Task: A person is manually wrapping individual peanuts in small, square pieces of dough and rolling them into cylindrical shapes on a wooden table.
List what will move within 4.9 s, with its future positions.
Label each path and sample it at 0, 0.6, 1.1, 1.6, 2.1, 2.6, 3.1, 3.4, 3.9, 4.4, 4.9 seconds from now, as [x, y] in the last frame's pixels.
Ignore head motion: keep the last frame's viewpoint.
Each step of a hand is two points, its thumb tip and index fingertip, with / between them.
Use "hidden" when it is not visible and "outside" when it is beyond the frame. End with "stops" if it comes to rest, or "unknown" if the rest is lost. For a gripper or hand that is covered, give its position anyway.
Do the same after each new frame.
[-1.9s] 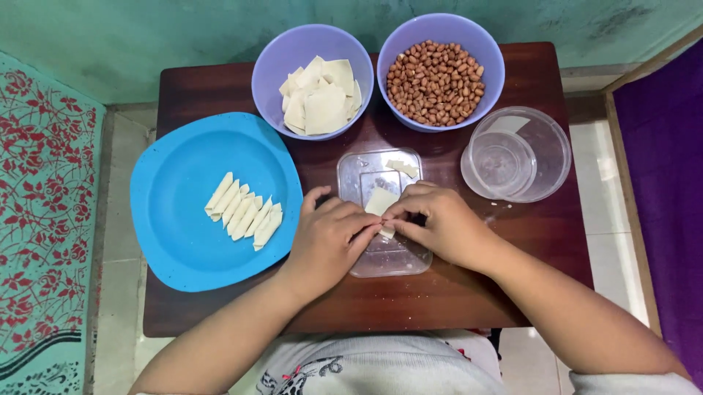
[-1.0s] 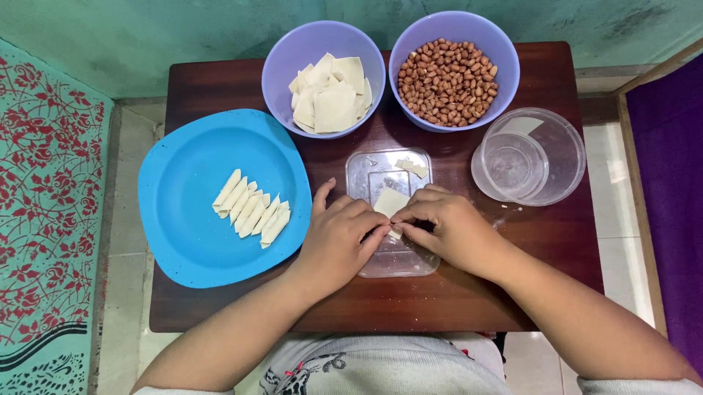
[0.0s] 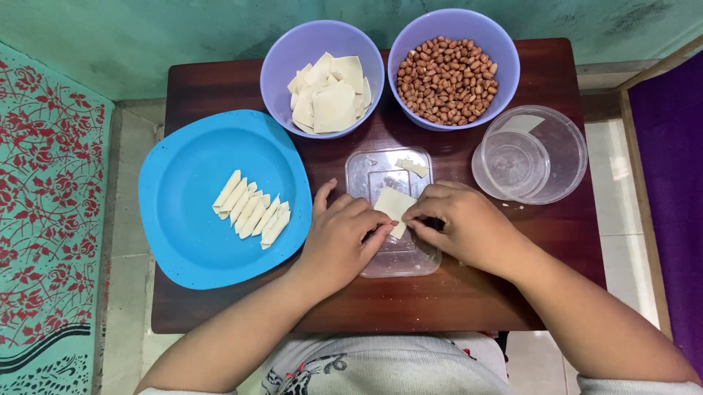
right hand: [416, 227]/[412, 221] [406, 239]/[412, 231] [402, 232]/[412, 229] [402, 236]/[413, 230] [401, 234]/[410, 232] [402, 223]/[403, 220] stops

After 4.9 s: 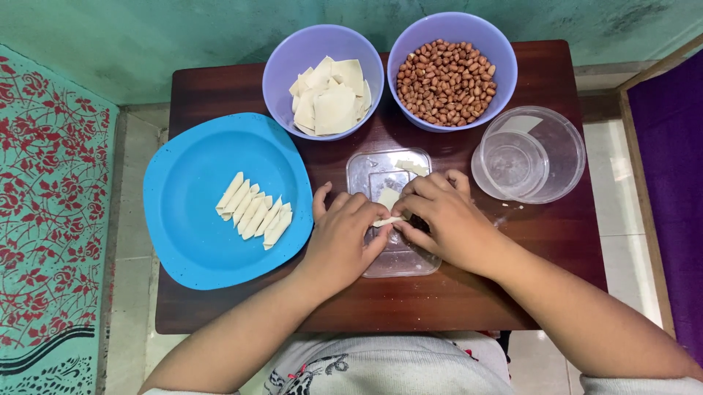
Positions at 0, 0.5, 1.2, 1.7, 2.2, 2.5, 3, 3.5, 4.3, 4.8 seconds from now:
left hand: [389, 228]/[384, 219] [387, 222]/[381, 216] [389, 223]/[385, 219] [389, 219]/[385, 215] [388, 219]/[385, 211] [388, 217]/[384, 210] [388, 218]/[382, 209] [389, 214]/[383, 207] [388, 212]/[384, 205] [387, 214]/[385, 201]
right hand: [402, 228]/[401, 216] [399, 224]/[404, 216] [400, 222]/[402, 214] [400, 216]/[400, 212] [399, 213]/[401, 208] [400, 217]/[401, 209] [400, 213]/[402, 206] [400, 214]/[399, 205] [443, 188]/[442, 182] [463, 170]/[503, 182]

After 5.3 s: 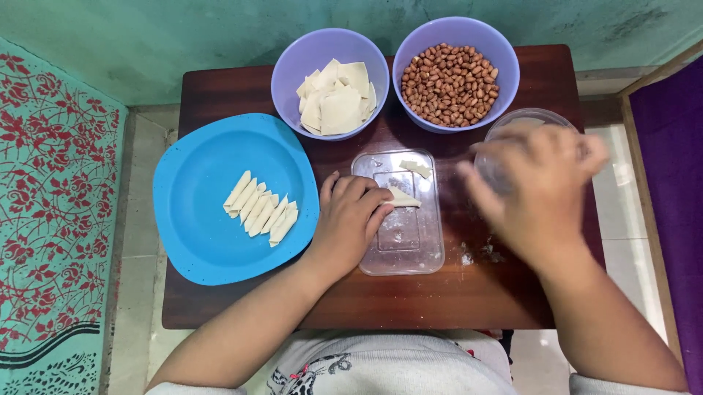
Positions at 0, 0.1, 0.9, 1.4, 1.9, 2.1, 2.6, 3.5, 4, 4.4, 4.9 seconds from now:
square dough wrapper: [400, 200] [399, 199] [395, 203] [394, 202] [389, 200] [388, 198] [387, 195] [392, 206] stops
left hand: [388, 207]/[388, 198] [390, 208]/[388, 199] [392, 206]/[388, 201] [392, 206]/[388, 201] [392, 207]/[388, 197] [391, 203]/[388, 195] [391, 202]/[386, 187] [399, 215]/[398, 197] stops
right hand: [460, 161]/[480, 144] [428, 198]/[432, 179] [398, 219]/[397, 196] [400, 213]/[395, 193] [402, 203]/[402, 199] [400, 201]/[398, 193] [399, 198]/[398, 191] [402, 207]/[401, 206] [402, 217]/[396, 199] stops

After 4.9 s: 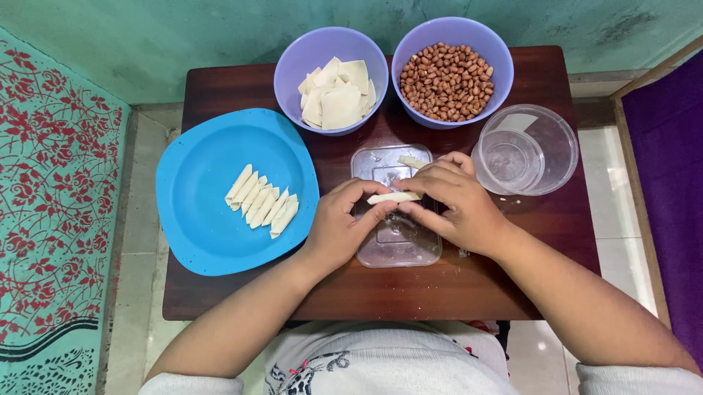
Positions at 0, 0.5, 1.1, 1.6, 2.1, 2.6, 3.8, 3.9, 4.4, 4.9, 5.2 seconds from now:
left hand: [395, 204]/[388, 194] [398, 210]/[391, 194] [397, 212]/[390, 197] [395, 211]/[389, 203] [398, 214]/[391, 201] [398, 212]/[389, 196] [394, 206]/[391, 196] [395, 205]/[392, 193] [390, 209]/[385, 193] [389, 210]/[386, 193] [396, 219]/[385, 196]

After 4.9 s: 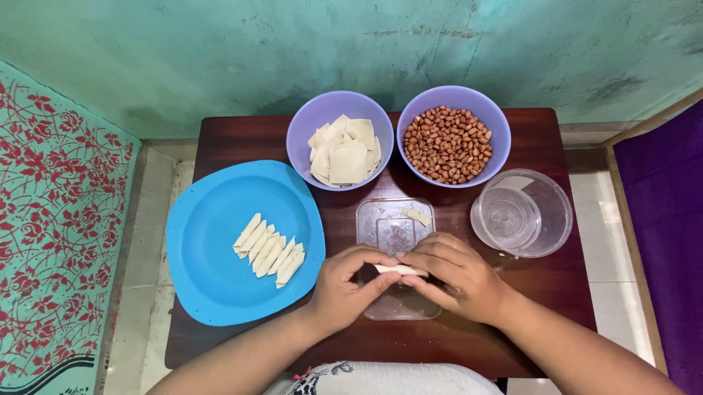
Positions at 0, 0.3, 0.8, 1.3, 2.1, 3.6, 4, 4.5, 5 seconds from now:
left hand: [394, 280]/[391, 265] [400, 290]/[390, 268] [397, 284]/[390, 258] [395, 284]/[393, 248] [393, 283]/[391, 246] [400, 287]/[394, 250] [397, 285]/[396, 251] stops

